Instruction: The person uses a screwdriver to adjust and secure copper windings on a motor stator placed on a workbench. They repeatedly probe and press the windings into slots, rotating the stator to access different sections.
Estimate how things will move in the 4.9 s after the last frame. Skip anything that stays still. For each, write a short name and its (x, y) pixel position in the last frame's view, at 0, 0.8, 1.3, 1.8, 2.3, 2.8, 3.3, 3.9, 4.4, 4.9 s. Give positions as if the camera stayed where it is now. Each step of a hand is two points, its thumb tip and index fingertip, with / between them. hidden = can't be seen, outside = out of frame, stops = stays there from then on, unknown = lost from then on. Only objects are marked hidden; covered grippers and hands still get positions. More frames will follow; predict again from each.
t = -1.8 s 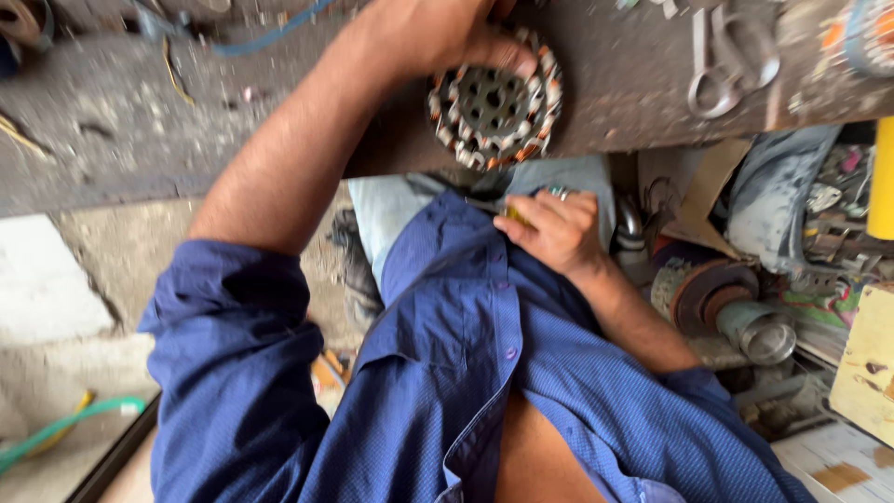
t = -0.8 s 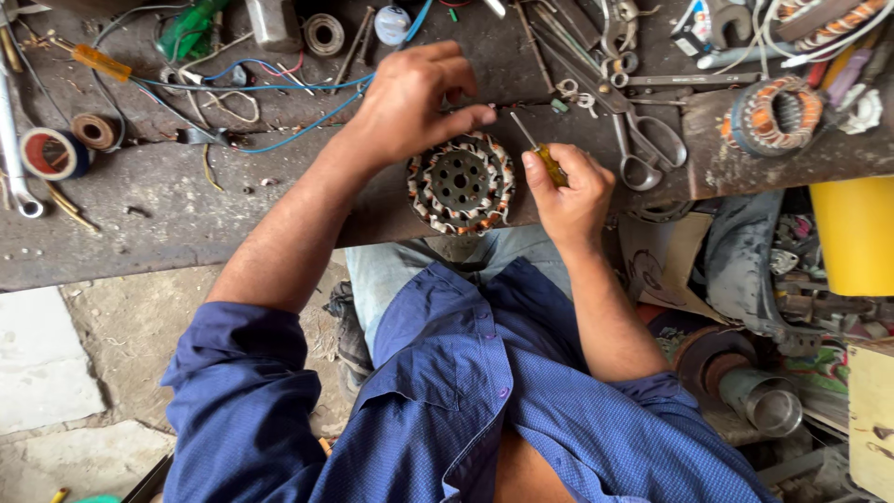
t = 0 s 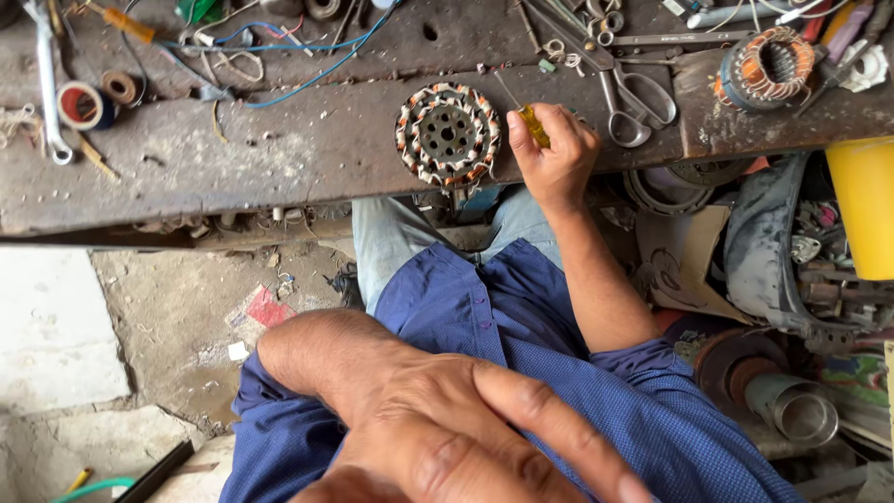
yellow-handled screwdriver: (527, 119) (522, 122) (525, 120) (516, 127) (517, 131) (518, 133) (518, 132) (519, 128) (516, 125) (515, 133)
left hand: (294, 499)/outside outside outside (428, 189)/(356, 99) (425, 174)/(375, 133) (426, 175)/(380, 139) (427, 176)/(380, 144) (428, 179)/(386, 149) (433, 195)/(390, 144) (436, 215)/(390, 103)
right hand: (512, 113)/(528, 112) (505, 117)/(523, 117) (508, 116)/(525, 116) (503, 121)/(521, 120) stops

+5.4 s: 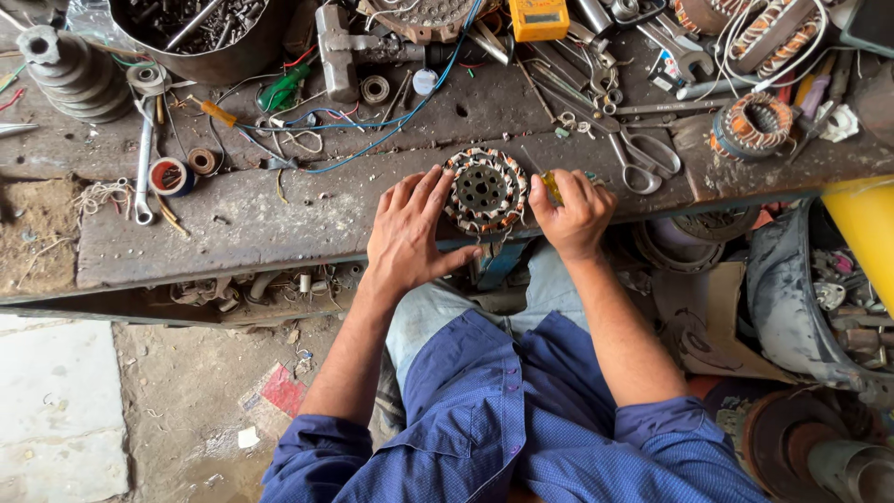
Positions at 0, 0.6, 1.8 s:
yellow-handled screwdriver: (546, 183) (543, 183) (533, 199)
left hand: (481, 253)/(448, 168) (481, 238)/(425, 163) (450, 222)/(409, 204)
right hand: (537, 174)/(552, 181) (531, 175)/(547, 183) (515, 198)/(532, 203)

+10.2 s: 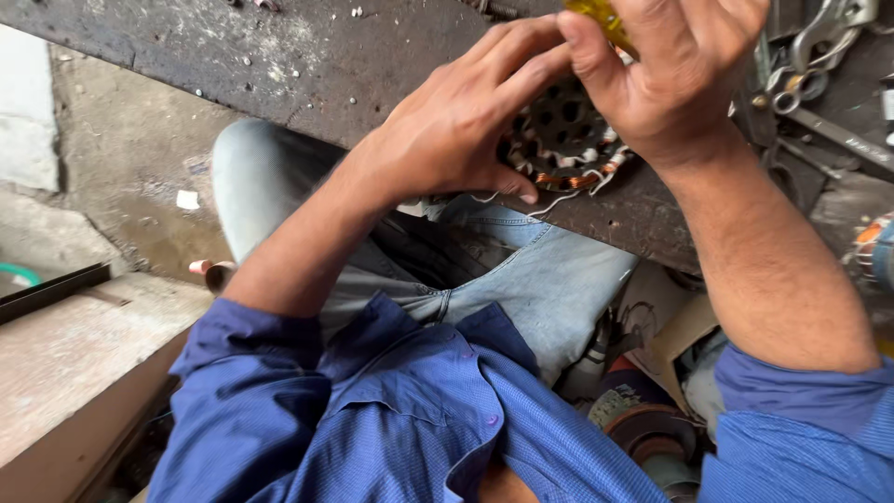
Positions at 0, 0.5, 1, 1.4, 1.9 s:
yellow-handled screwdriver: (598, 17) (603, 59) (608, 92) (610, 115) (615, 116)
round motor stator with copper windings and white insulation: (564, 119) (572, 96) stops
left hand: (519, 200)/(577, 49) (512, 166)/(509, 135) (501, 150)/(500, 129) (504, 152)/(505, 125) (510, 154)/(499, 130)

